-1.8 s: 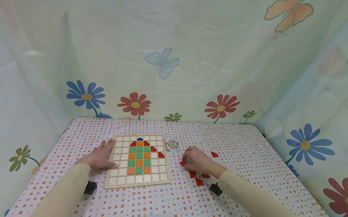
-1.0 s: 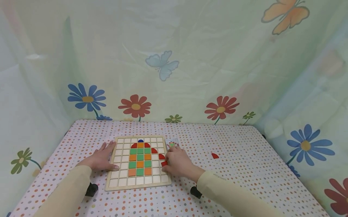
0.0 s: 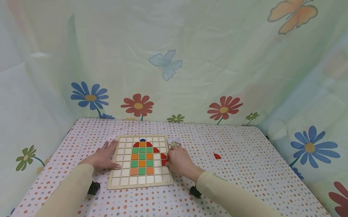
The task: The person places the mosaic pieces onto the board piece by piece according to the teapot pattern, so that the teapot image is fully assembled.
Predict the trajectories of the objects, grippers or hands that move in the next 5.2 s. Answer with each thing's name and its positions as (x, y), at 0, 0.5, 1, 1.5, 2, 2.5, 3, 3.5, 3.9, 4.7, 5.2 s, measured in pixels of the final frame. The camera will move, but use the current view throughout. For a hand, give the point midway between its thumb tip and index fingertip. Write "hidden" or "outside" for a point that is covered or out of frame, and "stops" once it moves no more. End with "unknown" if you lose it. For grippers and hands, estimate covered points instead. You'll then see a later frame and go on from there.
red quarter-circle mosaic piece: (195, 176) (195, 176) (195, 176) (195, 176) (194, 175) (187, 172) (165, 169) (158, 169) stops
right hand: (175, 164) (175, 163) (187, 161) (202, 174) (201, 178) (193, 175) (172, 171) (164, 172) (164, 171) (166, 170) (176, 167)

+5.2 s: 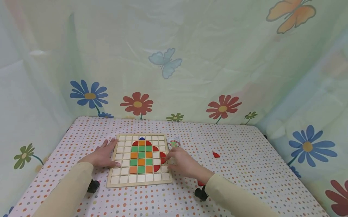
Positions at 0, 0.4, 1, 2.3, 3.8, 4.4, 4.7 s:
red quarter-circle mosaic piece: hidden (206, 177) (206, 175) (203, 173) (140, 155) (119, 156) (118, 155)
right hand: (175, 166) (197, 165) (214, 174) (211, 176) (148, 157) (129, 158) (128, 158)

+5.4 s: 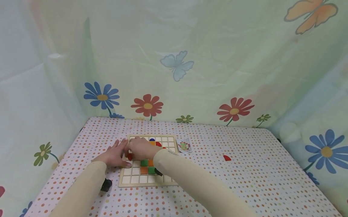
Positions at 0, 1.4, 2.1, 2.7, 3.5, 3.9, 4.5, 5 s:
red quarter-circle mosaic piece: (211, 185) (211, 185) (211, 185) (211, 185) (211, 185) (211, 185) (211, 183) (198, 174)
right hand: (136, 158) (140, 154) (145, 150) (141, 156) (188, 155) (212, 179) (216, 186) (204, 176)

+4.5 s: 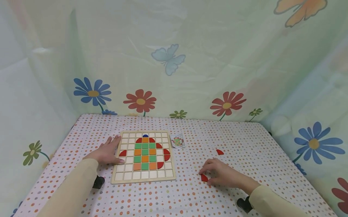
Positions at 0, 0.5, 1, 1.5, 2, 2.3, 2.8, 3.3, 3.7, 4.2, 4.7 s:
red quarter-circle mosaic piece: (204, 178) (192, 169) (160, 157) (142, 152) (131, 152) stops
right hand: (209, 180) (198, 171) (167, 158) (148, 154) (137, 154) (137, 154) (138, 153) (139, 153) (140, 153) (146, 146) (188, 136)

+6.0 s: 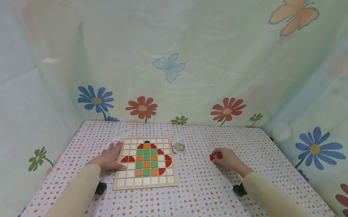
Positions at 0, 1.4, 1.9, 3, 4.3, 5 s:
red quarter-circle mosaic piece: (212, 157) (211, 156) (212, 158) (204, 156) (143, 159) (130, 165)
right hand: (220, 159) (218, 157) (220, 160) (211, 158) (151, 161) (140, 167)

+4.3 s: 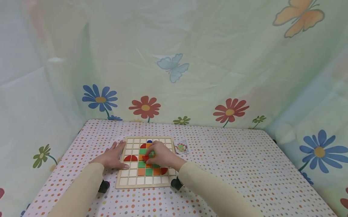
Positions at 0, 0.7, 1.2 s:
red quarter-circle mosaic piece: (146, 158) (133, 164) (133, 164)
right hand: (153, 160) (142, 167) (143, 167)

